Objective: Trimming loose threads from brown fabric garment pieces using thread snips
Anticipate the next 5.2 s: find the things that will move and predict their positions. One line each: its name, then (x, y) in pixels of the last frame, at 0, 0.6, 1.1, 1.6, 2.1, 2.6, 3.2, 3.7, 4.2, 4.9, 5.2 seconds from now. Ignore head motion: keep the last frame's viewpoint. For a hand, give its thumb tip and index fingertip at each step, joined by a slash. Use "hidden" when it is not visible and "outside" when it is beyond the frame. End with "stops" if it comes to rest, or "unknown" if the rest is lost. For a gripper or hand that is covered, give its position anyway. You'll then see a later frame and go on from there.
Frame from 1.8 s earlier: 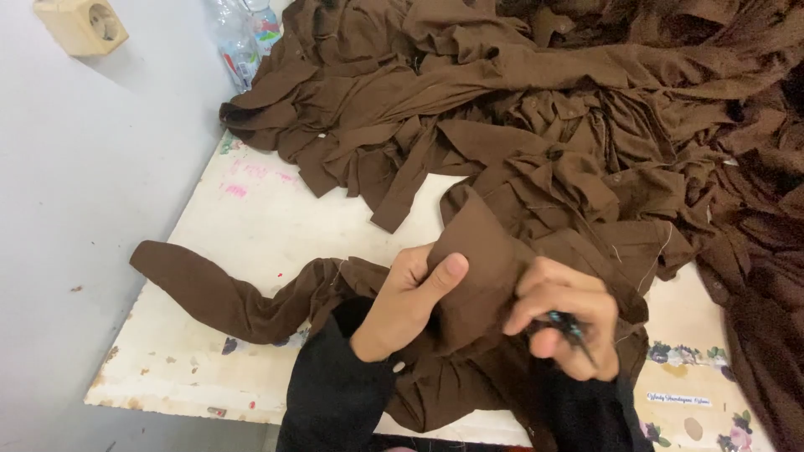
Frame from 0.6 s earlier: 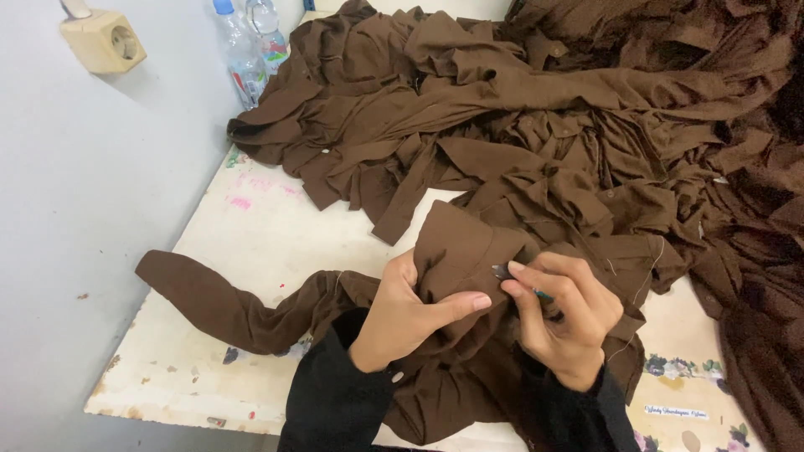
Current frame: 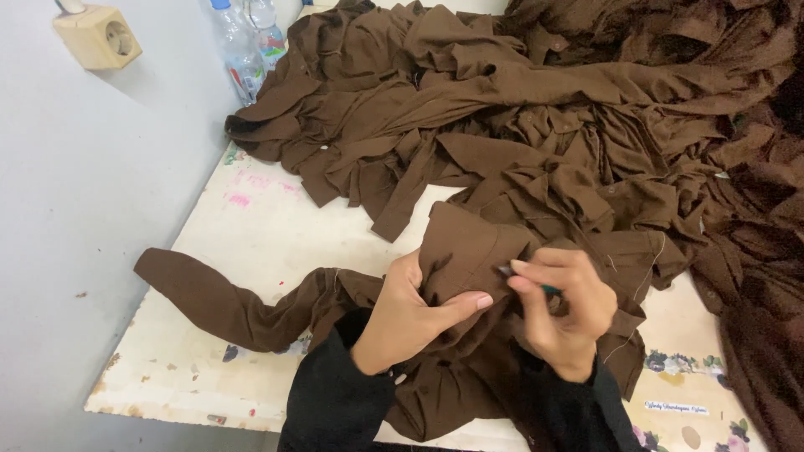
teal-handled thread snips: (528, 279) (605, 316) (553, 316) (542, 281) (558, 305) (582, 313) (511, 289) (530, 337) (514, 286) (504, 294) (526, 289)
left hand: (490, 293)/(489, 267) (456, 237)/(489, 237) (466, 254)/(482, 257) (491, 258)/(473, 279) (447, 252)/(448, 271) (447, 254)/(462, 259) (443, 261)/(461, 261) (445, 255)/(459, 262) (431, 242)/(453, 240) (440, 246)/(459, 245) (494, 295)/(462, 308)
right hand: (517, 267)/(518, 269) (549, 311)/(542, 330) (503, 297)/(509, 305) (489, 267)/(494, 263) (496, 296)/(506, 261) (569, 334)/(529, 315) (487, 283)/(491, 272) (490, 313)/(481, 321) (494, 289)/(496, 264) (490, 286)/(484, 281) (489, 322)/(484, 215)

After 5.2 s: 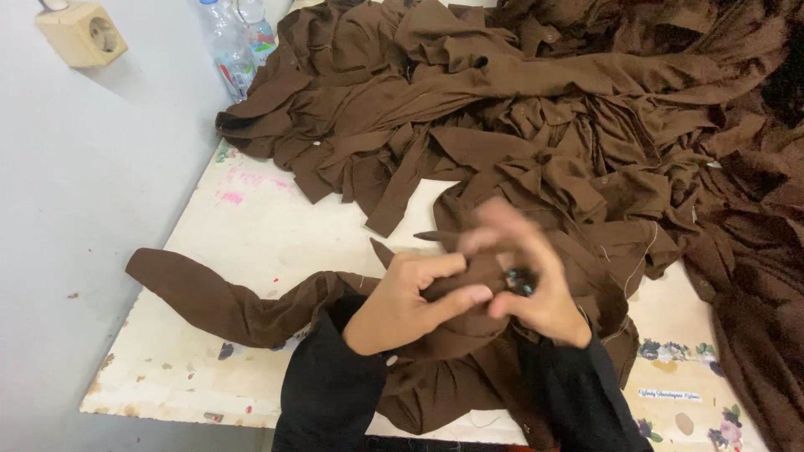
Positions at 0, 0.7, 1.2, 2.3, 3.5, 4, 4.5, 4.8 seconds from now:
brown shirt: (467, 324) (473, 305) (476, 308) (477, 297) (477, 298) (476, 298) (476, 301) (488, 319)
teal-handled thread snips: (519, 281) (573, 274) (563, 274) (546, 272) (537, 277) (536, 276) (539, 280) (571, 272)
left hand: (486, 287)/(455, 301) (450, 251)/(458, 266) (492, 279)/(489, 236) (453, 250)/(448, 214) (452, 255)/(448, 212) (454, 254)/(451, 216) (455, 256)/(448, 215) (501, 297)/(512, 260)
right hand: (482, 315)/(476, 208) (530, 253)/(539, 204) (525, 248)/(517, 267) (526, 272)/(538, 245) (518, 272)/(513, 273) (515, 272)/(512, 270) (524, 273)/(514, 277) (526, 294)/(526, 219)

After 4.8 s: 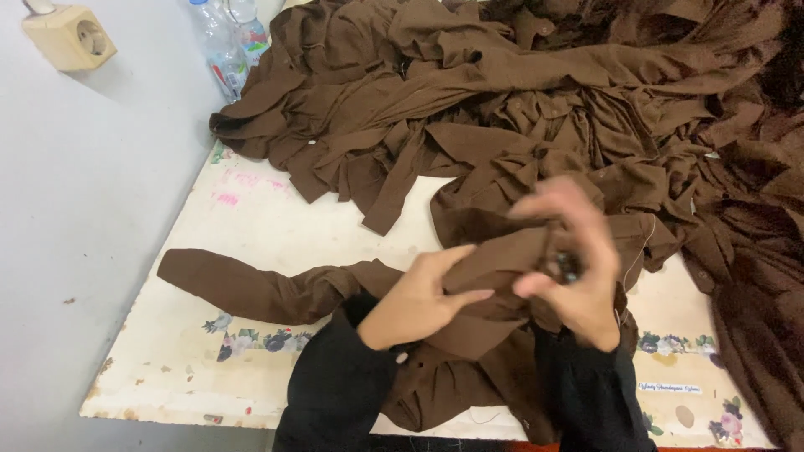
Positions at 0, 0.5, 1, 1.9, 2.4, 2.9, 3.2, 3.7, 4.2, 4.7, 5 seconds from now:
brown shirt: (484, 314) (487, 307) (502, 314) (500, 312) (497, 311) (497, 311) (497, 312) (506, 315) stops
teal-handled thread snips: (567, 265) (584, 243) (574, 286) (620, 311) (552, 258) (551, 260) (550, 261) (598, 280) (566, 303) (576, 302) (568, 298)
left hand: (497, 291)/(507, 254) (478, 263)/(479, 274) (511, 276)/(498, 293) (494, 276)/(485, 280) (482, 268)/(468, 273) (483, 265)/(474, 263) (489, 269)/(475, 271) (504, 281)/(492, 289) (508, 283)/(494, 285) (499, 274)/(485, 278) (491, 277)/(482, 284)
right hand: (520, 288)/(521, 212) (548, 206)/(556, 193) (545, 254)/(522, 272) (590, 299)/(554, 300) (525, 260)/(530, 246) (531, 254)/(526, 248) (537, 251)/(528, 254) (550, 261)/(545, 282) (515, 257)/(514, 259) (512, 270)/(510, 265) (524, 263)/(512, 280)

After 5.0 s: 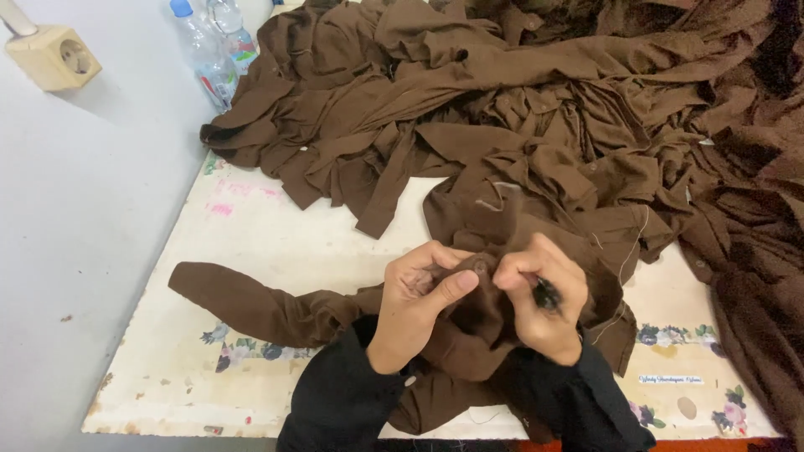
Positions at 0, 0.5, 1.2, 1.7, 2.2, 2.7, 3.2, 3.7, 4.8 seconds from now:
teal-handled thread snips: (546, 295) (540, 269) (502, 273) (511, 277) (506, 271) (543, 286) (546, 286) (594, 293) (564, 256)
left hand: (473, 277)/(465, 284) (447, 266)/(437, 275) (451, 269)/(450, 278) (465, 274)/(466, 283) (468, 276)/(461, 289) (491, 303)/(486, 300) (496, 297)/(485, 296) (455, 287)/(441, 334) (400, 246)/(414, 224)
right hand: (502, 262)/(492, 279) (515, 274)/(536, 246) (493, 284)/(496, 267) (500, 277)/(497, 261) (498, 269)/(499, 266) (502, 325)/(487, 250) (502, 265)/(503, 289) (563, 286)/(550, 310) (518, 245)/(518, 241)

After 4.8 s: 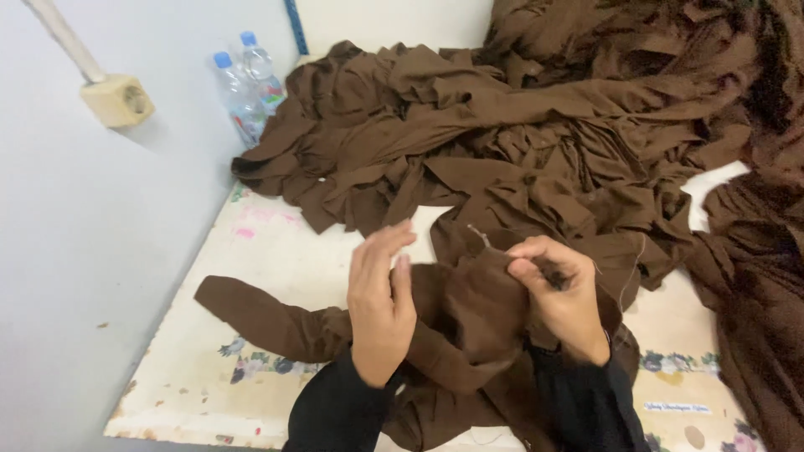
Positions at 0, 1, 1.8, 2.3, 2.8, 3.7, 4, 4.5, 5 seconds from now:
brown shirt: (484, 314) (506, 373) (511, 391) (531, 382) (532, 387) (518, 387) (508, 377) (514, 387) (509, 385)
teal-handled thread snips: (553, 272) (542, 339) (545, 352) (667, 353) (619, 301) (541, 336) (545, 319) (521, 339) (542, 339)
left hand: (404, 258)/(417, 240) (491, 333)/(493, 333) (494, 345)/(499, 345) (516, 365)/(511, 363) (518, 389)/(537, 360) (506, 377)/(519, 374) (493, 369)/(489, 314) (498, 370)/(497, 316) (495, 369)/(451, 287)
right hand: (512, 262)/(512, 259) (497, 322)/(490, 323) (503, 337)/(505, 343) (672, 339)/(662, 344) (570, 262)/(575, 285) (516, 314)/(511, 333) (524, 330)/(515, 307) (495, 346)/(488, 336) (495, 348)/(500, 356)

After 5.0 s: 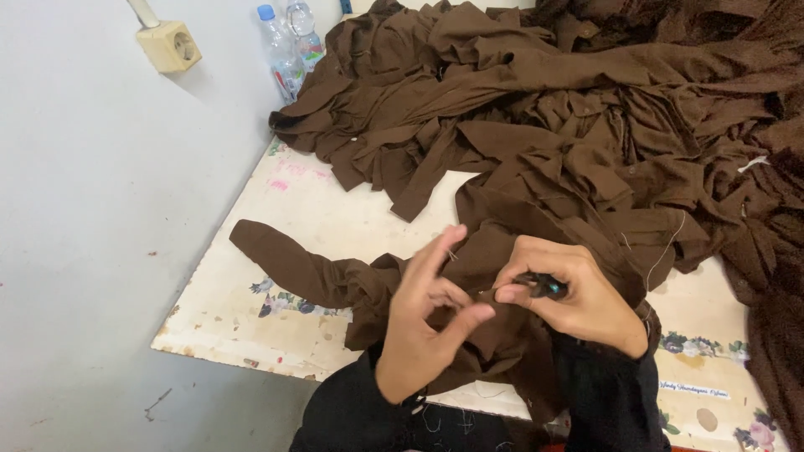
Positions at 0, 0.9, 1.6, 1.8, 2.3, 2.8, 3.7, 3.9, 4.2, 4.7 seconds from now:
brown shirt: (502, 324) (482, 319) (479, 309) (468, 310) (452, 321) (445, 321) (445, 316) stops
teal-handled thread snips: (541, 285) (538, 287) (453, 421) (461, 437) (513, 444) outside (451, 403) (454, 404) (453, 403) (454, 420)
left hand: (490, 308)/(455, 228) (422, 268)/(428, 283) (415, 327)/(398, 259) (428, 354)/(377, 276) (384, 382)/(342, 294) (377, 437)/(385, 381) (381, 414)/(422, 379) (378, 409)/(431, 378) (384, 412)/(431, 380) (385, 417)/(432, 389)
right hand: (494, 291)/(499, 299) (492, 287)/(497, 295) (444, 387)/(454, 379) (477, 416)/(434, 398) (516, 394)/(491, 397) (484, 408)/(476, 415) (430, 412)/(446, 396) (438, 405)/(446, 398) (434, 410)/(446, 398) (414, 400)/(429, 374)

